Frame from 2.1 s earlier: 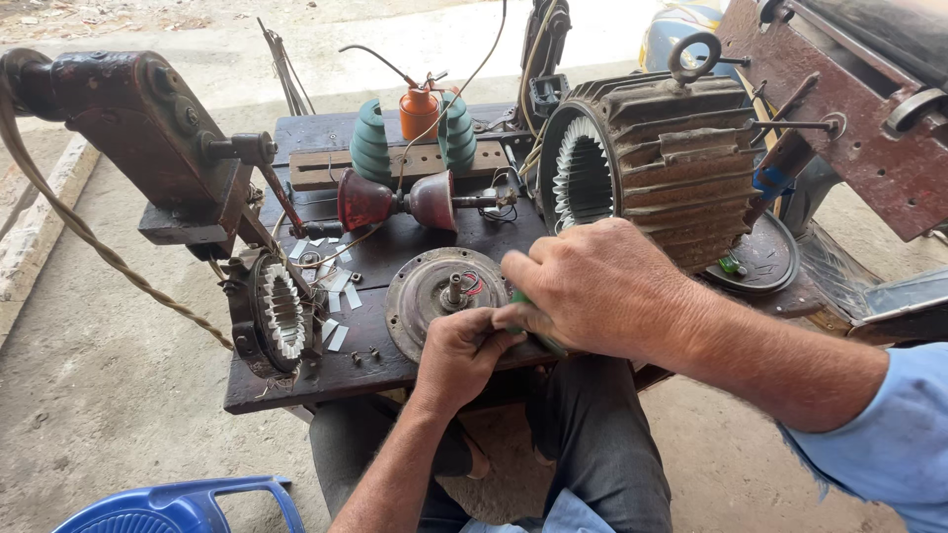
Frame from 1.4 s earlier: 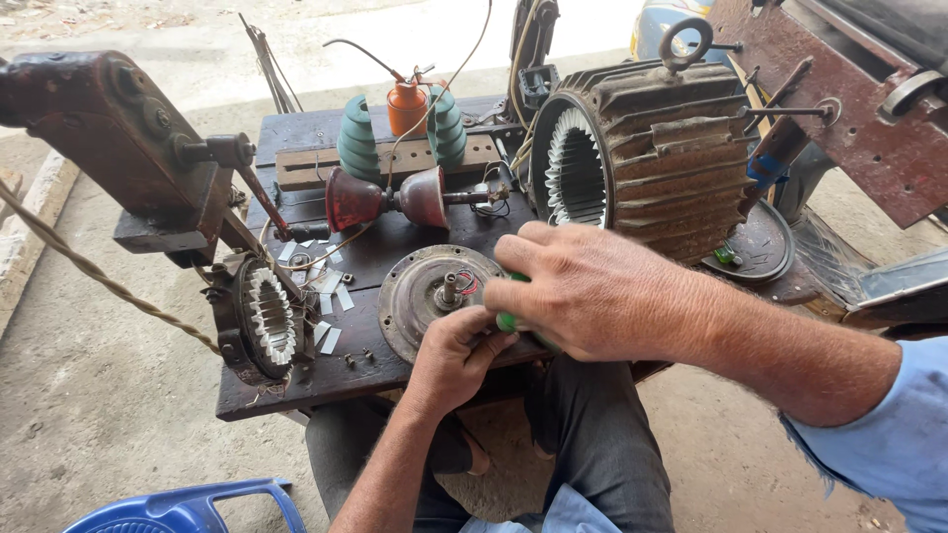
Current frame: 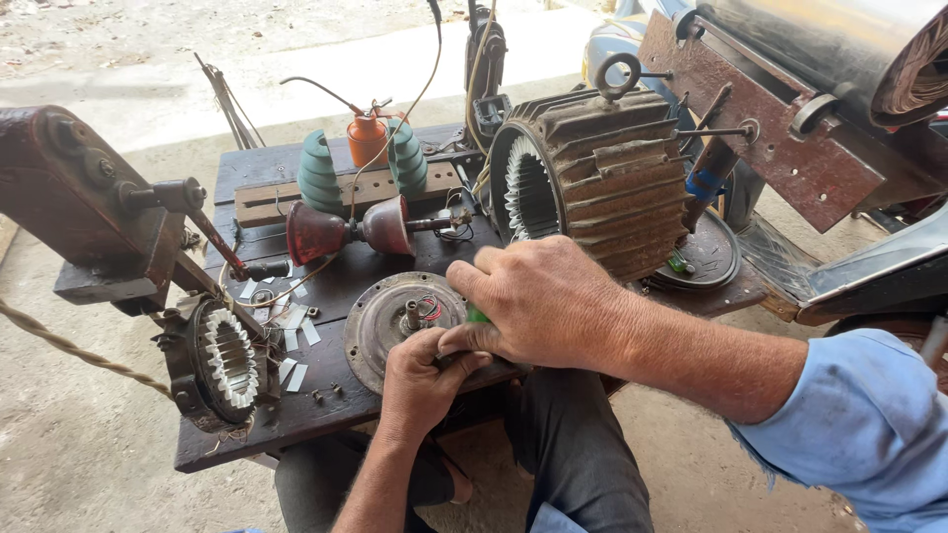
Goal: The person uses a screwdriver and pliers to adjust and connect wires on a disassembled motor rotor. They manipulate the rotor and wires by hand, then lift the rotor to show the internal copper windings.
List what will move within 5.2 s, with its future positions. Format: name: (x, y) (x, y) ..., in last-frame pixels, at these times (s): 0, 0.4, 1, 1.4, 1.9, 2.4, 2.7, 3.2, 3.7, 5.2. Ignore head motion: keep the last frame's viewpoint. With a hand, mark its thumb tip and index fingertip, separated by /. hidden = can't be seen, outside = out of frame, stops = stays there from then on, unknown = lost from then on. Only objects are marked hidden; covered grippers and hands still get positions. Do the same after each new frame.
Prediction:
round metal motor rotor with shaft and wires: (407, 330) (407, 330) (407, 330) (407, 330) (407, 330) (407, 330) (407, 330) (407, 330) (433, 319) (410, 320)
green-handled screwdriver: (477, 315) (475, 323) (477, 332) (468, 343) (484, 351) (518, 357) (587, 337) (565, 332) (503, 301) (471, 269)
dark-handled pliers: (499, 330) (499, 330) (499, 330) (499, 330) (499, 330) (499, 330) (499, 330) (499, 330) (499, 330) (454, 308)
left hand: (487, 356)/(476, 345) (484, 354)/(478, 345) (490, 370)/(472, 355) (485, 370)/(478, 365) (458, 384)/(467, 348) (465, 381)/(461, 364) (412, 368)/(408, 360) (340, 373)/(321, 364) (438, 316)/(411, 293) (364, 301)/(381, 304)
right hand: (468, 349)/(483, 291) (463, 357)/(462, 294) (460, 343)/(474, 290) (452, 385)/(457, 316) (490, 369)/(472, 343) (532, 386)/(533, 359) (608, 358)/(633, 335) (591, 359)/(612, 354) (525, 345)/(522, 315) (495, 342)/(497, 326)

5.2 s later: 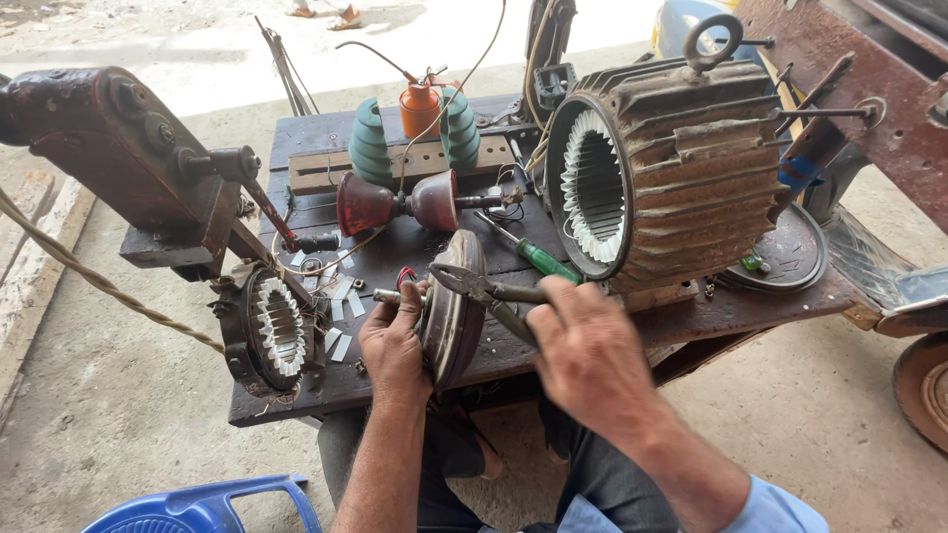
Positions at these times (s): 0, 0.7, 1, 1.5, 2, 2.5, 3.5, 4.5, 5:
round metal motor rotor with shaft and wires: (450, 308) (455, 312) (448, 311) (431, 306) (434, 310) (452, 310) (463, 329) stops
dark-handled pliers: (496, 298) (511, 287) (567, 313) (488, 291) (527, 292) (480, 316) (501, 308) (562, 278) (493, 290)
left hand: (403, 284)/(420, 287) (408, 288)/(423, 290) (400, 287)/(418, 288) (383, 289)/(403, 291) (388, 294)/(406, 302) (408, 296)/(417, 291) (418, 305)/(433, 313) (417, 309)/(429, 321) (416, 312)/(427, 322)
right hand: (537, 335)/(541, 319) (551, 339)/(546, 309) (551, 322)/(562, 310) (559, 320)/(543, 302) (550, 313)/(554, 300) (535, 352)/(524, 330) (571, 303)/(545, 279) (559, 299)/(561, 265) (555, 296)/(551, 281)

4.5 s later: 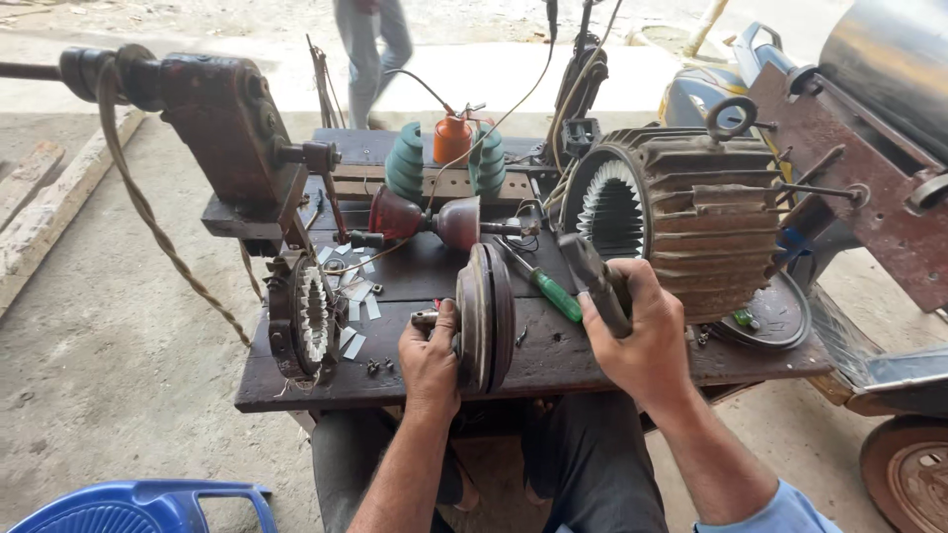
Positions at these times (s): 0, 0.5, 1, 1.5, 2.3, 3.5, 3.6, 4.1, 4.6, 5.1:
round metal motor rotor with shaft and wires: (484, 317) (483, 317) (493, 309) (481, 311) (483, 316) (479, 315) (475, 312) (497, 337) (492, 341) (494, 333)
dark-handled pliers: (597, 281) (526, 288) (541, 279) (563, 268) (528, 287) (577, 268) (569, 304) (569, 353) (571, 345) (604, 337)
left hand: (444, 299)/(452, 313) (444, 301)/(449, 313) (450, 290)/(463, 287) (437, 297)/(451, 304) (440, 299)/(451, 306) (427, 304)/(446, 311) (422, 302)/(442, 310) (468, 296)/(472, 296) (493, 331)/(501, 312) (467, 294)/(433, 284)
right hand: (584, 303)/(593, 272) (575, 304)/(574, 289) (599, 279)/(598, 267) (576, 290)/(589, 267) (596, 274)/(598, 269) (585, 305)/(597, 295) (561, 333)/(587, 328) (553, 374)/(597, 342) (558, 369)/(597, 326) (531, 394)/(558, 334)

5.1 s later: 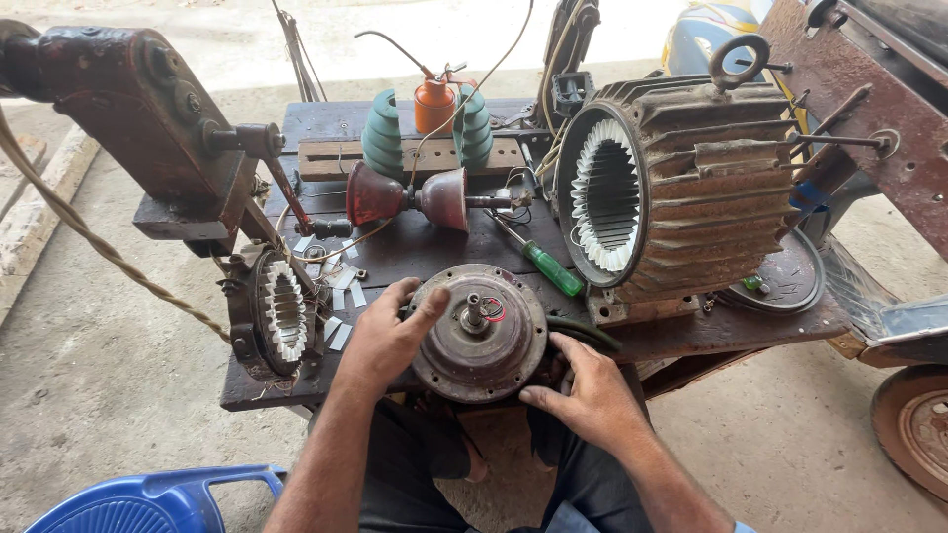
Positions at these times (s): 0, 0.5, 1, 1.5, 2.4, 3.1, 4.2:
left hand: (442, 294)/(411, 282) (476, 292)/(422, 280) (468, 283)/(414, 274) (485, 295)/(428, 261) stops
right hand: (519, 395)/(547, 327) (502, 395)/(552, 334) (510, 385)/(546, 320) (535, 359)/(547, 326) (494, 340)/(502, 317) (498, 307)/(500, 301) (542, 260)/(526, 277)

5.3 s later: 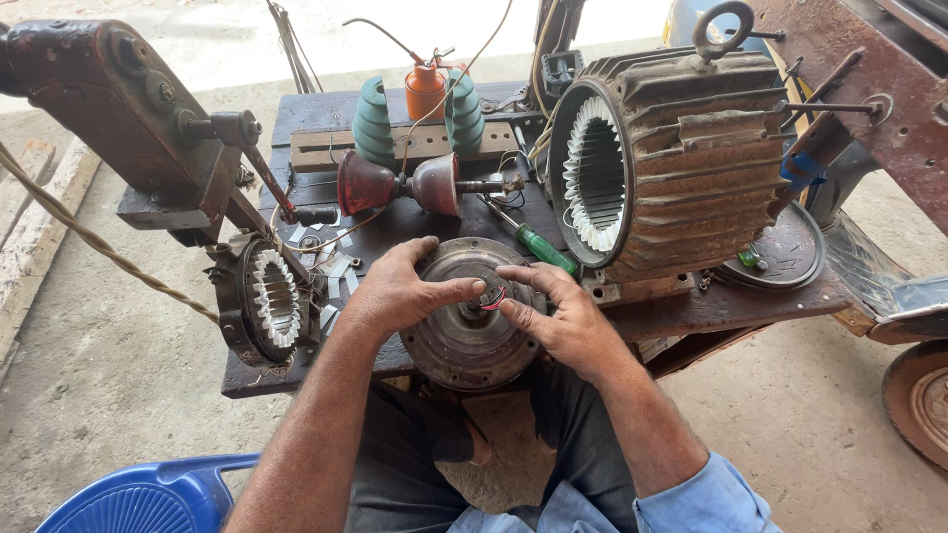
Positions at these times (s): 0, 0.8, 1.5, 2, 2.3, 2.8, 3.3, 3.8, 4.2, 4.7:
round metal motor rotor with shaft and wires: (472, 314) (462, 309) (464, 289) (462, 292) (460, 291) (462, 323) (465, 322) (462, 313) stops
left hand: (480, 291)/(430, 246) (454, 253)/(431, 275) (455, 230)/(420, 256) (456, 230)/(426, 256) (457, 231)/(421, 255) (456, 284)/(433, 270) (447, 302)/(441, 267) (461, 334)/(452, 322) (473, 329)/(467, 328) (467, 337)/(453, 336)
right hand: (499, 307)/(499, 274) (514, 258)/(510, 239) (520, 217)/(512, 217) (512, 217)/(506, 223) (504, 230)/(499, 235) (515, 296)/(514, 277) (498, 318)/(496, 274) (493, 338)/(497, 328) (491, 361)/(487, 343) (513, 314)/(512, 307)

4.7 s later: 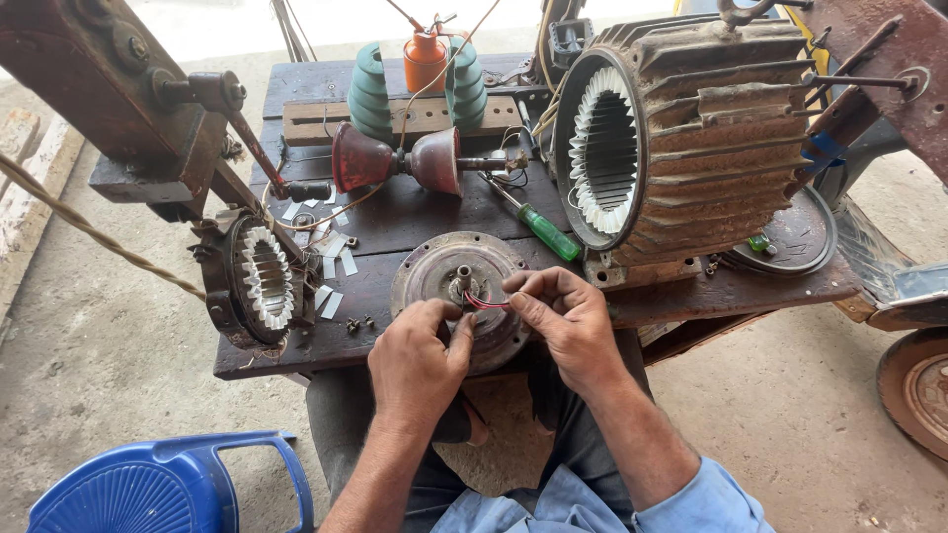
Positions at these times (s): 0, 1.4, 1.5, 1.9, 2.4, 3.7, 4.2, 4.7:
left hand: (469, 321)/(455, 320) (479, 308)/(465, 308) (476, 304)/(462, 305) (466, 308)/(455, 289) (460, 320)/(436, 288) (482, 298)/(456, 260) (481, 285)/(463, 270) (472, 288)/(467, 264)
right hand: (518, 298)/(517, 291) (498, 301)/(494, 287) (495, 301)/(493, 286) (511, 289)/(516, 281) (480, 322)/(455, 287) (494, 288)/(490, 289) (490, 289)/(485, 283) (492, 295)/(486, 276)

